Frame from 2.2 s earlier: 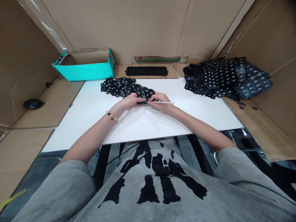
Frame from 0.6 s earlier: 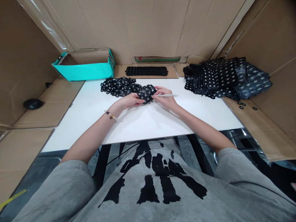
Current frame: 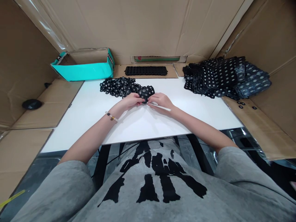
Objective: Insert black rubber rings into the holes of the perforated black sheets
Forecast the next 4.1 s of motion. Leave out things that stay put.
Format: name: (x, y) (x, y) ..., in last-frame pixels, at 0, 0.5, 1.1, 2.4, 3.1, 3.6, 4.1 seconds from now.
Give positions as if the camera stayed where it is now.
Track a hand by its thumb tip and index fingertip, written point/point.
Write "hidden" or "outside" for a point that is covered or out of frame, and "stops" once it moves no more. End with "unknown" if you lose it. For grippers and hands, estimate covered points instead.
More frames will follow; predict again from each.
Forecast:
perforated black rubber sheet: (145, 93) (144, 93) (144, 92) (145, 93) (145, 84) (158, 92) (154, 96)
white pen-shaped tool: (160, 107) (156, 107) (161, 106) (153, 111) (161, 90) hidden hidden
left hand: (145, 101)/(142, 102) (147, 101)/(142, 101) (146, 99)/(142, 100) (145, 100)/(136, 98) (145, 88)/(141, 93) (145, 94)/(146, 98) (127, 82)/(130, 87)
right hand: (148, 104)/(148, 105) (150, 103)/(149, 103) (149, 103)/(148, 103) (148, 103)/(147, 105) (160, 91)/(161, 86) (161, 89)/(158, 88) (167, 84)/(165, 87)

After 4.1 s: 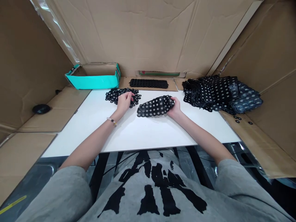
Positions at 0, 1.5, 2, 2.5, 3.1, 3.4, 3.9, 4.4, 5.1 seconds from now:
perforated black rubber sheet: (156, 107) (141, 116) stops
left hand: (132, 93)/(135, 97) (133, 107)/(134, 108) (138, 106)/(138, 108) (133, 99)/(135, 101) (134, 98)/(132, 103) (147, 104)/(146, 104) (151, 109)/(152, 109) (145, 104)/(146, 100) (138, 97)/(139, 95)
right hand: (169, 96)/(167, 99) (157, 108)/(154, 108) (155, 108)/(155, 107) unknown

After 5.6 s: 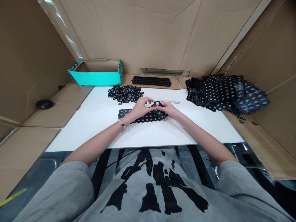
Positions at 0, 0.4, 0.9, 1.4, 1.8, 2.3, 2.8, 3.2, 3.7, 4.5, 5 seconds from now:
left hand: (157, 107)/(153, 105) (149, 101)/(150, 102) (133, 93)/(132, 91) (155, 107)/(154, 108) (149, 102)/(149, 102) (133, 93)/(134, 92) (157, 110)/(154, 108) (153, 104)/(150, 104) (136, 94)/(137, 91) (154, 111)/(152, 109) (135, 94)/(135, 93)
right hand: (154, 108)/(155, 108) (154, 107)/(155, 108) (157, 107)/(161, 106) (154, 108)/(156, 109) (154, 106)/(156, 107) (156, 106)/(158, 105) (155, 104)/(156, 107) (152, 108)/(156, 108) (155, 106)/(157, 108) (154, 110)/(153, 109) (154, 113)/(157, 112)

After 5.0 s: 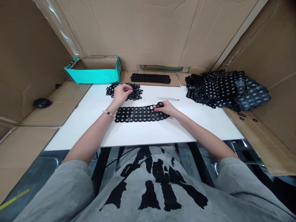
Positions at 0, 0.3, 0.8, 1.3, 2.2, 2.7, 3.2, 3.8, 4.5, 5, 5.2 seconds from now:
perforated black rubber sheet: (142, 113) (142, 113) (144, 114) (145, 115) (147, 114) (147, 115) (147, 115) (149, 116) (152, 116) stops
left hand: (133, 92)/(134, 91) (134, 91)/(134, 90) (149, 107)/(148, 107) (152, 111)/(150, 108) (143, 100)/(142, 98) (147, 109)/(148, 107) unknown
right hand: (153, 111)/(156, 109) (153, 110)/(154, 108) (156, 104)/(155, 97) (151, 107)/(151, 109) (151, 108)/(152, 111) (151, 110)/(157, 113) (152, 111)/(158, 113) (153, 109)/(150, 108) (151, 109)/(151, 110) (152, 109)/(158, 112) (152, 108)/(156, 112)

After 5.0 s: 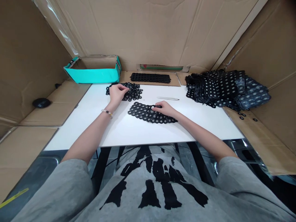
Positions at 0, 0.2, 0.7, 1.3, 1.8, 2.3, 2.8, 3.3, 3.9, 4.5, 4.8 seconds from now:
left hand: (130, 88)/(128, 90) (131, 89)/(129, 90) (152, 108)/(151, 108) (123, 82)/(122, 87) (150, 110)/(149, 107) (146, 105)/(148, 104) (129, 89)/(130, 88) (127, 88)/(128, 89) (135, 94)/(137, 91) (145, 103)/(144, 102) (138, 91)/(135, 93)
right hand: (152, 108)/(158, 111) (151, 108)/(156, 111) (151, 108)/(150, 110) (151, 107)/(159, 111) (151, 108)/(149, 110) (151, 109)/(155, 113) stops

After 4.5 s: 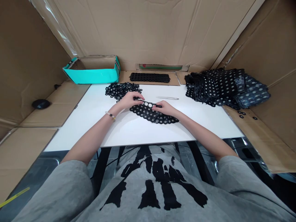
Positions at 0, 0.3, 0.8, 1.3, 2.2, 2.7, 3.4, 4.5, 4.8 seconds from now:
perforated black rubber sheet: (153, 113) (154, 113) (155, 114) (156, 113) (158, 113) (160, 114) (159, 114) stops
left hand: (145, 103)/(144, 102) (137, 91)/(135, 93) (127, 84)/(126, 83) (147, 105)/(144, 105) (152, 104)/(152, 103) unknown
right hand: (151, 108)/(155, 112) (152, 108)/(156, 111) (153, 110)/(155, 112) (158, 107)/(157, 108) (154, 105)/(151, 106) (158, 106)/(156, 109) (156, 107)/(151, 107) (158, 106)/(155, 107) (158, 105)/(154, 106)

